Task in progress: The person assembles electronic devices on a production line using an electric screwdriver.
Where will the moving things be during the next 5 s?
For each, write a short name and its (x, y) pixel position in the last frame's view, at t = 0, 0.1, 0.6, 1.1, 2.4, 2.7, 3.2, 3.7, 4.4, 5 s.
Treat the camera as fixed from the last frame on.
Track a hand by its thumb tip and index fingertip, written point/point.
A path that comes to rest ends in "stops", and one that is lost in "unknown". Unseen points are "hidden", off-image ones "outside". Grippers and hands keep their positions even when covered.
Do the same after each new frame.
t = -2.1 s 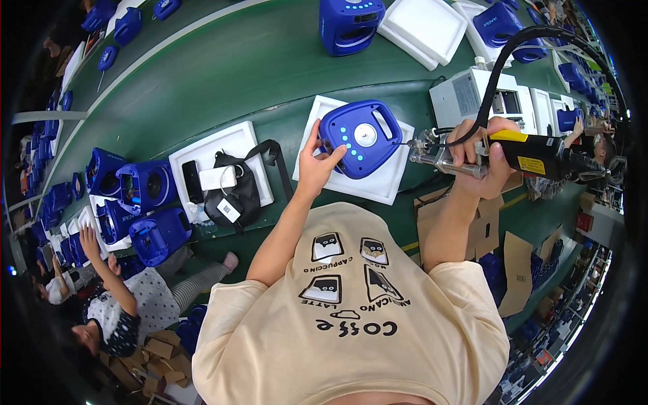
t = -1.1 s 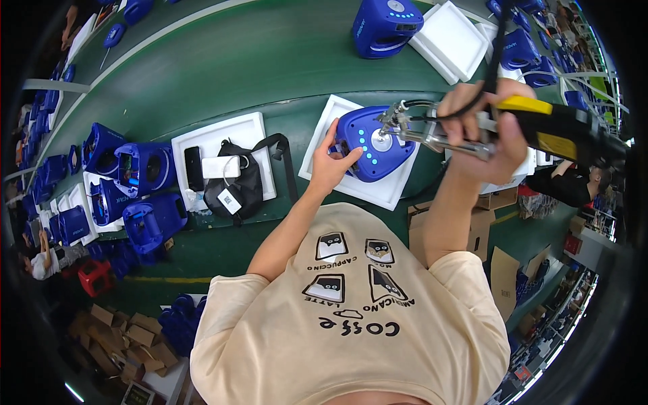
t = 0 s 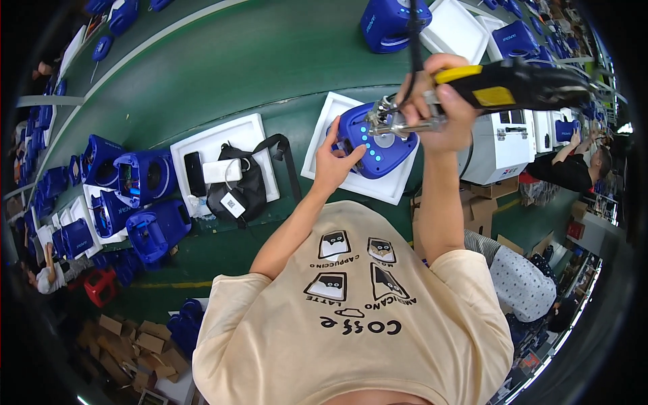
assembled blue speaker: (376, 141) (382, 141) (386, 145) (388, 145) (405, 157) (410, 159) (429, 174) (427, 90) outside (332, 11)
black and yellow electric screwdriver: (478, 89) (562, 128) (536, 206) (514, 196) (542, 144) (562, 150) (571, 145) (563, 124) (559, 111) (502, 73)
left hand: (365, 148)/(339, 116) (365, 148)/(339, 117) (364, 146)/(336, 116) (363, 146)/(335, 117) (361, 141)/(334, 113) (361, 143)/(338, 112) (358, 165)/(331, 120) (314, 117)/(273, 78) (316, 7)/(281, 15) (323, 140)/(321, 133)
right hand: (457, 90)/(437, 64) (547, 119)/(517, 68) (514, 209)/(500, 174) (486, 197)/(474, 169) (533, 130)/(513, 117) (545, 144)/(530, 132) (557, 136)/(543, 122) (545, 109)/(533, 102) (533, 102)/(527, 95) (490, 64)/(494, 47)

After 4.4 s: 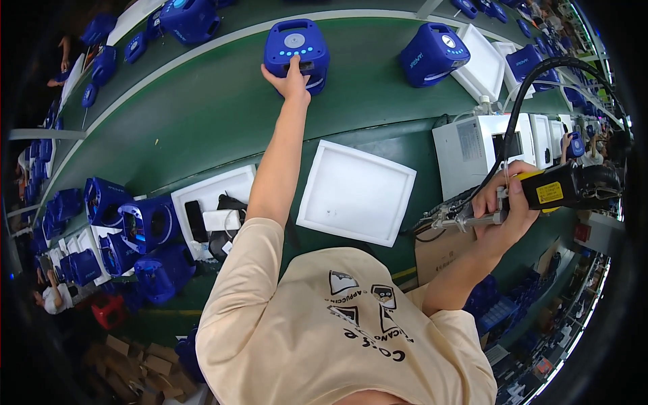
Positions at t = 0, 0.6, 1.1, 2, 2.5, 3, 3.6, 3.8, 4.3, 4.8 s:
assembled blue speaker: (297, 56) (348, 62) stops
black and yellow electric screwdriver: (542, 190) (481, 147) (483, 124) (483, 136) (480, 144) stops
left hand: (297, 55)/(264, 65) (314, 192)/(312, 184) (328, 211)/(330, 205) (329, 221)/(329, 213) (329, 237)/(325, 226) (324, 234)/(323, 231) (325, 233)/(325, 231) (327, 235)/(326, 232) (325, 233)/(324, 231) (304, 218)/(303, 232)
right hand: (515, 175)/(509, 166) (468, 139)/(475, 111) (482, 125)/(484, 102) (460, 157)/(493, 128) outside (560, 344)/(575, 343) unknown

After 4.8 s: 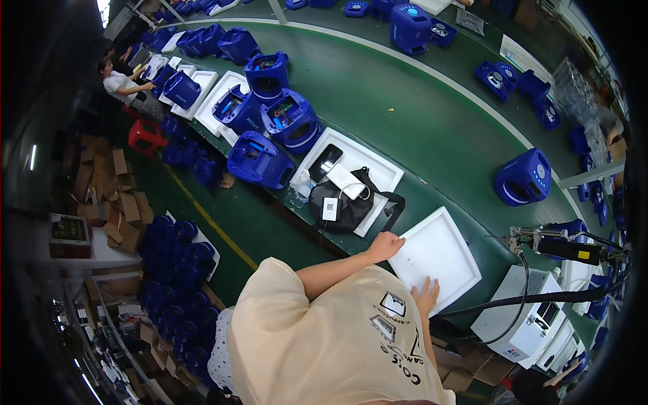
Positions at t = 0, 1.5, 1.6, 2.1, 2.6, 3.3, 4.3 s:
open blue speaker housing: (267, 76) (258, 70) (273, 74) (266, 74) (254, 54) (198, 91) (208, 97)
left hand: (405, 238)/(392, 246) (288, 66)/(282, 51) (283, 80)/(284, 61) (267, 78)/(281, 59) (253, 54)/(261, 35) (199, 92)/(198, 72) (207, 96)/(209, 80)
right hand: (414, 288)/(429, 277) (411, 298)/(424, 284) (411, 304)/(424, 291) (421, 293)/(430, 288) (423, 287)/(430, 290) (423, 286)/(425, 288) (419, 283)/(418, 286)

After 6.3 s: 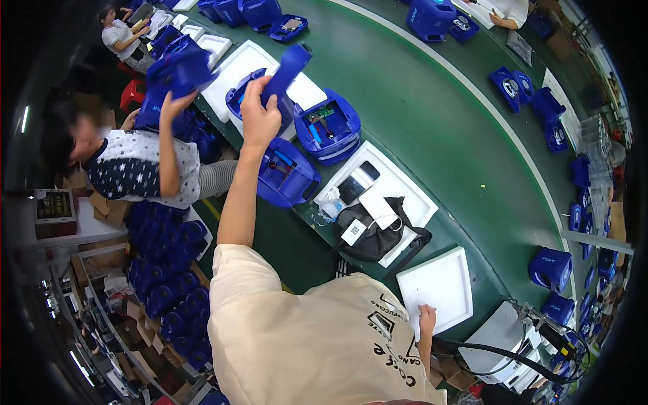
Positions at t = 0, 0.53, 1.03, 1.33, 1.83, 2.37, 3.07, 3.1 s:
blue speaker top panel with buttons: (285, 74) (252, 75) (248, 92) (250, 94) (248, 95) stops
left hand: (278, 96)/(273, 80) (229, 60)/(232, 60) (233, 75)/(234, 82) (234, 79)/(232, 82) (234, 75)/(224, 69) (395, 288)/(400, 285) stops
right hand: (420, 307)/(423, 307) (421, 305)/(425, 305) (420, 306)/(424, 305) (420, 306)/(424, 305) (420, 305)/(426, 304) (423, 300)/(428, 302) (424, 295)/(430, 302) (423, 294)/(429, 301)

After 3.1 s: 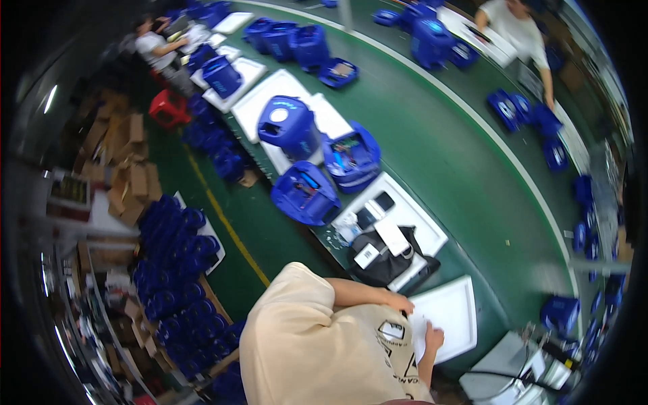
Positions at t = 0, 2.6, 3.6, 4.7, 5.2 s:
left hand: (398, 315)/(407, 317) (405, 319)/(412, 319) (403, 316)/(413, 316) (402, 299)/(405, 297) (409, 318)/(413, 315)

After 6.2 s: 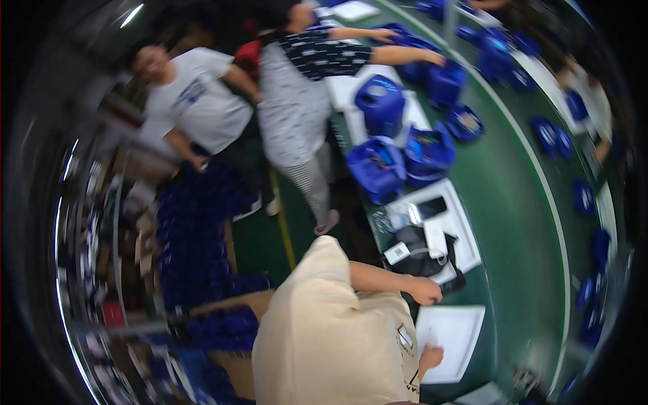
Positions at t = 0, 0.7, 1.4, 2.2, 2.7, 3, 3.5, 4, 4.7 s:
blue speaker top panel with buttons: (465, 124) (465, 124) (479, 131) (505, 127) (468, 124) (429, 125) (426, 135) stops
left hand: (430, 302)/(435, 301) (476, 262)/(480, 262) (471, 158)/(467, 143) (504, 140)/(500, 129) (444, 106)/(443, 92) (417, 106)/(424, 102) (423, 118)/(433, 120) (426, 120)/(439, 117) (420, 121)/(434, 113)

